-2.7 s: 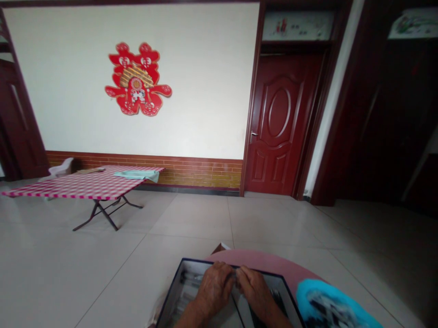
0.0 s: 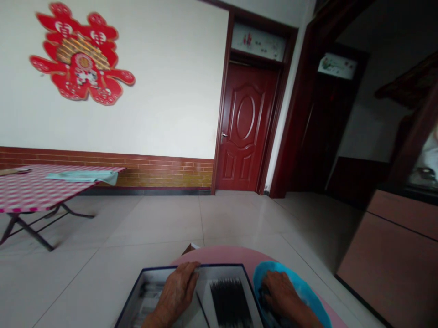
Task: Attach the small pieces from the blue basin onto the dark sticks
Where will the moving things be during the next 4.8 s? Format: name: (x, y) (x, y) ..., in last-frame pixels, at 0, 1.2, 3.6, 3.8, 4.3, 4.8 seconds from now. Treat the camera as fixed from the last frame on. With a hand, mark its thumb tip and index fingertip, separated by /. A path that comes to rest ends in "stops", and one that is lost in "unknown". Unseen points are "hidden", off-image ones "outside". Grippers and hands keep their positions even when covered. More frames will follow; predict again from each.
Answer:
left hand: (196, 276)/(200, 264) (195, 273)/(200, 265) (198, 277)/(203, 274) (197, 277)/(202, 273) (197, 278)/(202, 277) (198, 278)/(203, 278)

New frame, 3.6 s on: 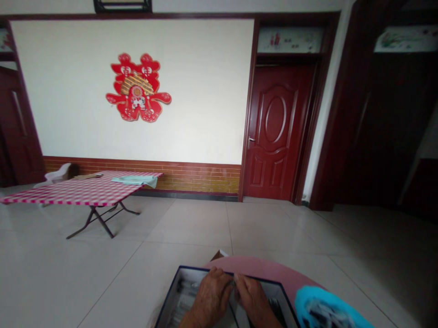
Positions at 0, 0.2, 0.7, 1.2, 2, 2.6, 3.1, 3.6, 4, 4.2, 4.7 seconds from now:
clear pen barrel with dark refill: (229, 278) (229, 278) (229, 279) (229, 280) (229, 273) (214, 269) (227, 275) (232, 284) (235, 280) (235, 276) (235, 277)
translucent pen cap: hidden hidden hidden hidden hidden hidden hidden hidden (282, 283) (256, 265) (244, 270)
left hand: (231, 286)/(236, 284) (230, 286)/(235, 283) (230, 286)/(235, 286) (230, 287)/(235, 288) (226, 276)/(228, 262) (222, 266)/(215, 257) (229, 281)/(231, 272) (232, 293)/(238, 283) (230, 288)/(239, 274) stops
right hand: (237, 277)/(236, 289) (237, 279)/(236, 291) (236, 278)/(235, 291) (235, 279)/(235, 290) (240, 268)/(239, 285) (218, 283)/(211, 307) (299, 296)/(287, 292) outside (286, 285)/(280, 283) (257, 262)/(255, 255) (249, 268)/(247, 262)

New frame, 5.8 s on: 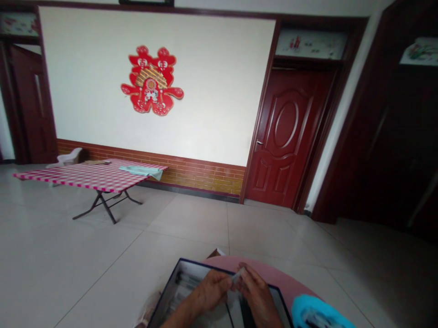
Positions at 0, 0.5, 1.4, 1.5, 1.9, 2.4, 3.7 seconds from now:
left hand: (234, 276)/(234, 293) (230, 281)/(234, 286) (224, 289)/(229, 286) (230, 285)/(232, 289) (235, 278)/(237, 292) (236, 279)/(234, 294) (227, 295)/(234, 275)
right hand: (243, 272)/(239, 265) (243, 273)/(239, 267) (242, 273)/(240, 272) (243, 272)/(240, 270) (250, 269)/(241, 264) (243, 271)/(236, 268) (242, 275)/(235, 274)

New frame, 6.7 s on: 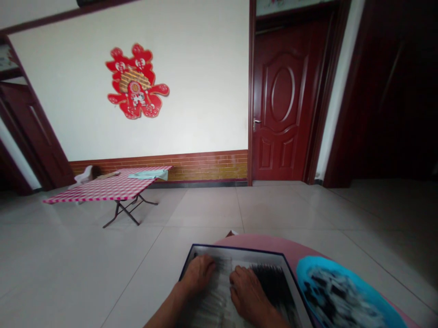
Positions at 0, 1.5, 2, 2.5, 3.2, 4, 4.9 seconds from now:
thin dark refill stick: (248, 286) (248, 286) (245, 275) (244, 253) (239, 249) (240, 252) hidden
right hand: (236, 288)/(231, 286) (257, 255)/(253, 256) (250, 276)/(249, 277) (246, 257)/(245, 260) (252, 244)/(245, 248) (255, 242)/(252, 240) (282, 254)/(274, 251)

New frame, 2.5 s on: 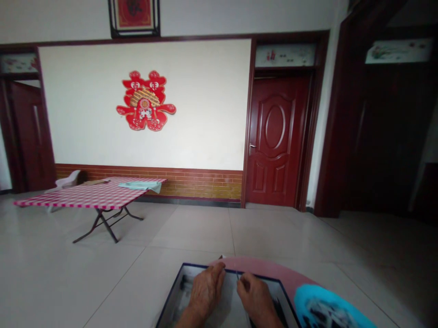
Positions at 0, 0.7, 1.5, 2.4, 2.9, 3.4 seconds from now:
clear pen barrel: (220, 264) (224, 270) (225, 272) (230, 272) stops
left hand: (221, 273)/(224, 264) (225, 277)/(229, 279) (227, 278)/(230, 286) (226, 281)/(235, 268) (228, 283)/(236, 271) (229, 280)/(234, 266)
right hand: (241, 281)/(239, 286) (248, 265)/(240, 270) (252, 262)/(248, 261) (279, 278)/(270, 275) (322, 326)/(316, 321) (318, 312)/(313, 312)

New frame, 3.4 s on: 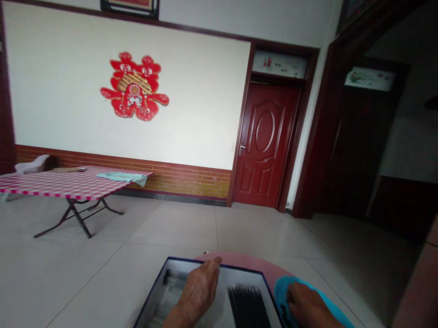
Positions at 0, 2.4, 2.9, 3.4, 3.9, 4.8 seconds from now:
left hand: (215, 272)/(221, 258) (215, 274)/(220, 274) (215, 277)/(222, 272) (215, 277)/(221, 276) (215, 278)/(221, 277) (215, 280)/(220, 281)
right hand: (294, 299)/(289, 299) (222, 268)/(221, 274) (222, 268)/(220, 277) (226, 263)/(222, 277) (224, 265)/(221, 281) (222, 266)/(221, 284)

